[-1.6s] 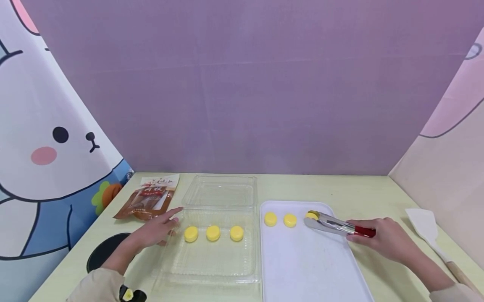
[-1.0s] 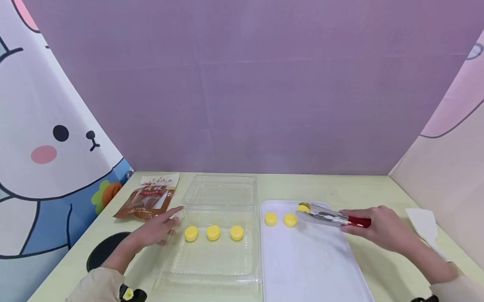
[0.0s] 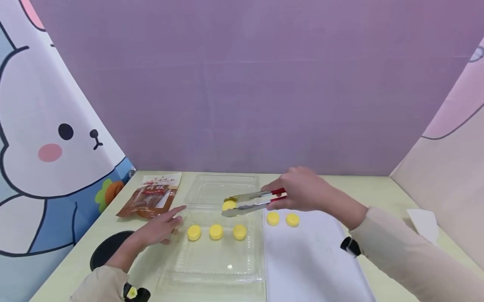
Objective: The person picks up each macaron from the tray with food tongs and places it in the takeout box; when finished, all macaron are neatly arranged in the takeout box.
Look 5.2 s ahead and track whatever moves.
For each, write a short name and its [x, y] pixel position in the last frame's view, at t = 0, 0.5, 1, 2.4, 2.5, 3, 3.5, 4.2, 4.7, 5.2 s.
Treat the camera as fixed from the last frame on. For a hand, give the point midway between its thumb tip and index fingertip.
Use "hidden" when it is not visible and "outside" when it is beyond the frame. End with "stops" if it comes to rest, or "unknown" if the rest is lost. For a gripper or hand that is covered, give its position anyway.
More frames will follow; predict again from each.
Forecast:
metal tongs with red handles: [268, 197] [239, 215] [223, 229] [229, 226] [233, 224] [264, 213] [297, 208] [321, 214] [327, 217] [327, 221]
yellow macaron: [229, 206] [203, 227] [188, 243] [189, 252] stops
right hand: [264, 204] [236, 222] [221, 235] [225, 231] [229, 227] [259, 217] [292, 211] [316, 217] [323, 221] [323, 225]

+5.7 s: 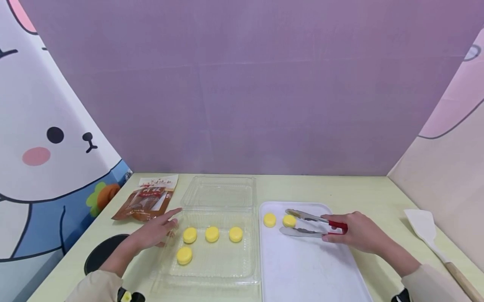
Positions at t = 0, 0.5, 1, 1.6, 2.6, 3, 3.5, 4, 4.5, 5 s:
metal tongs with red handles: [325, 227] [327, 226] [327, 226] [328, 223] [314, 209] [303, 205] [276, 214] [252, 223] [243, 230] [239, 234]
yellow macaron: [289, 221] [290, 221] [290, 220] [292, 218] [277, 208] [265, 207] [240, 220] [219, 236] [213, 245] [209, 251]
right hand: [320, 231] [321, 231] [322, 230] [323, 227] [309, 213] [296, 210] [271, 218] [249, 230] [240, 239] [237, 243]

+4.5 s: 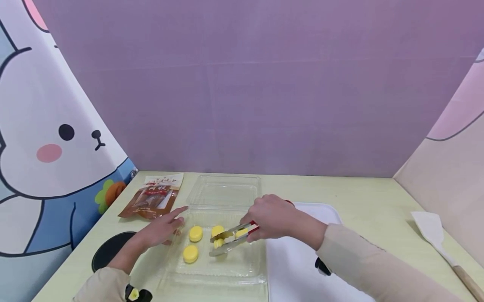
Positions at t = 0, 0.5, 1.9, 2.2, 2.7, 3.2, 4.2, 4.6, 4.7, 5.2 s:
metal tongs with red handles: [249, 229] [245, 233] [248, 232] [257, 225] [284, 216] [306, 213] [315, 220] stops
yellow macaron: [219, 244] [214, 249] [212, 255] stops
right hand: [246, 238] [243, 242] [243, 237] [253, 229] [279, 219] [300, 216] [309, 222] stops

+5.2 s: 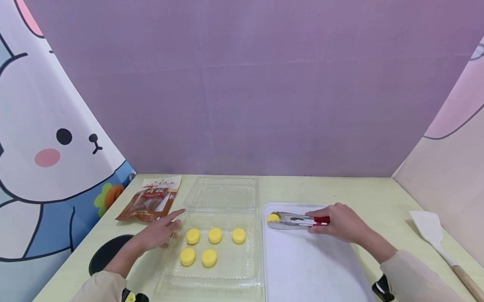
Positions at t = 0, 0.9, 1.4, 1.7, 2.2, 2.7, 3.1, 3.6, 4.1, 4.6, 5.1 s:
metal tongs with red handles: [312, 221] [326, 218] [323, 210] [318, 209] [297, 215] [279, 229] [271, 233] [264, 234] stops
yellow macaron: [274, 219] [284, 214] [281, 207] [276, 207] [256, 221] [242, 241] [239, 249] [239, 250] [235, 253] [241, 253] [240, 259]
right hand: [306, 225] [320, 222] [318, 214] [312, 212] [291, 220] [275, 236] [268, 243] [262, 243] [256, 244] [262, 242] [261, 244]

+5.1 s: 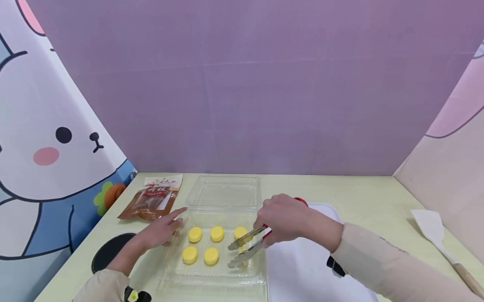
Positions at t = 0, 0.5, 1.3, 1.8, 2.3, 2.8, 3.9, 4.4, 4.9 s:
metal tongs with red handles: [263, 234] [272, 223] [263, 229] [271, 220] [290, 208] [322, 200] [380, 215] [387, 227] [389, 239]
right hand: [263, 243] [272, 237] [262, 242] [264, 226] [283, 210] [315, 203] [376, 212] [385, 222] [386, 236]

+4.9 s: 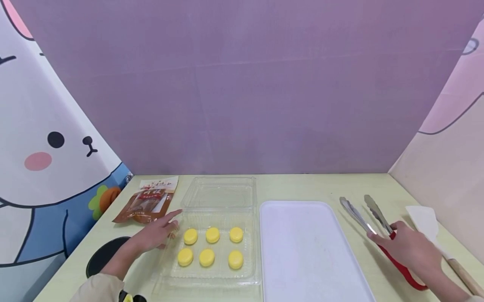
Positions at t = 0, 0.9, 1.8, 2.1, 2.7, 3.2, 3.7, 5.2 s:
right hand: [380, 233] [379, 245] [378, 247] [378, 248] [377, 245] [358, 216] [310, 203] [253, 196]

